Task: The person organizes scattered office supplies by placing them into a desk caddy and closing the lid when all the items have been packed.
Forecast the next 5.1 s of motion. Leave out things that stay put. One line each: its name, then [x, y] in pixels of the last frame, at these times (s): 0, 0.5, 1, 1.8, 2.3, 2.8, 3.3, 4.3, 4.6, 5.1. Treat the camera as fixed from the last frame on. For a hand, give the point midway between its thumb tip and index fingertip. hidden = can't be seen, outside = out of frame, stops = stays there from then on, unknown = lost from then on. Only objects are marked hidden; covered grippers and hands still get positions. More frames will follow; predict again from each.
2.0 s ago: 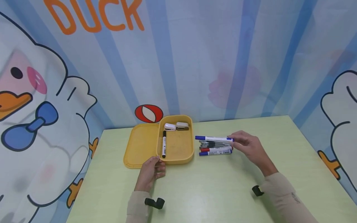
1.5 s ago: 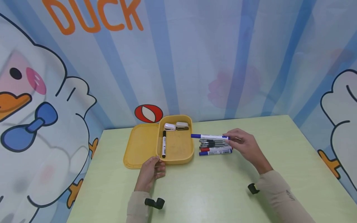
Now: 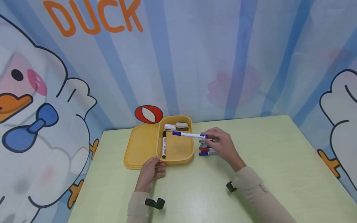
blue-capped white marker: [190, 135] [186, 134] [183, 135] [175, 136] [172, 136] [167, 145] stops
right hand: [200, 135] [193, 134] [187, 134] [178, 135] [173, 138] [172, 144] [177, 140] [202, 141] [210, 142] [223, 140]

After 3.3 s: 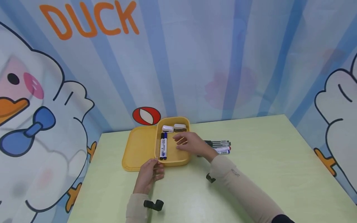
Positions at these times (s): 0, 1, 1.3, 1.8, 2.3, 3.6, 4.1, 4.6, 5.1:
right hand: [175, 141] [200, 142] [207, 142] [220, 140] [225, 141] [223, 148] [225, 150] stops

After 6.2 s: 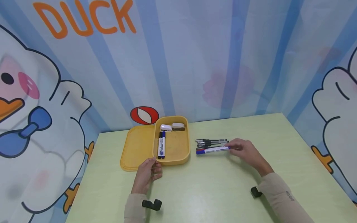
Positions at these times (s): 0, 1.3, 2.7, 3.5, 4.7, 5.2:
blue-capped white marker: [213, 150] [206, 140] [188, 132] [180, 133] [169, 137] [167, 144]
right hand: [222, 145] [215, 138] [197, 132] [184, 132] [169, 140] [170, 146]

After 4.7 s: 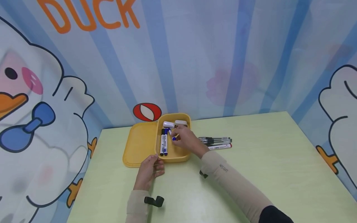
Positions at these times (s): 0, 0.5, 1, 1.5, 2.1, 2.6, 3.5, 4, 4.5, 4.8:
blue-capped white marker: [172, 134] [170, 142] stops
right hand: [172, 137] [172, 143] [176, 140] [185, 140] [198, 143] [210, 147] [227, 145] [229, 142] [227, 143] [226, 144]

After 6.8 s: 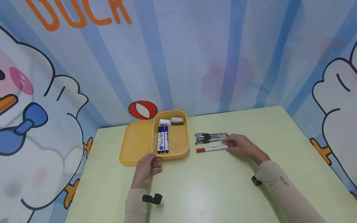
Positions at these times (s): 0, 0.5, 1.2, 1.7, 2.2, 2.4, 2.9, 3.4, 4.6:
red-capped white marker: [213, 149] [213, 146] [213, 144] [213, 144] [213, 145] [213, 143] [214, 140] [212, 138] [203, 131]
right hand: [221, 143] [222, 143] [221, 139] [221, 139] [220, 139] [220, 138] [222, 134] [220, 134] [213, 131]

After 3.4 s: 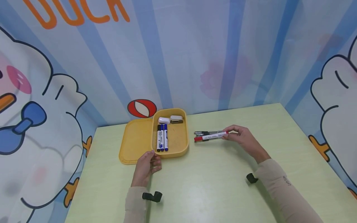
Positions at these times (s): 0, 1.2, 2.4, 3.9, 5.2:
red-capped white marker: [211, 136] [202, 129] [186, 125] [173, 129] [169, 137]
right hand: [219, 132] [212, 129] [196, 126] [175, 131] [170, 141]

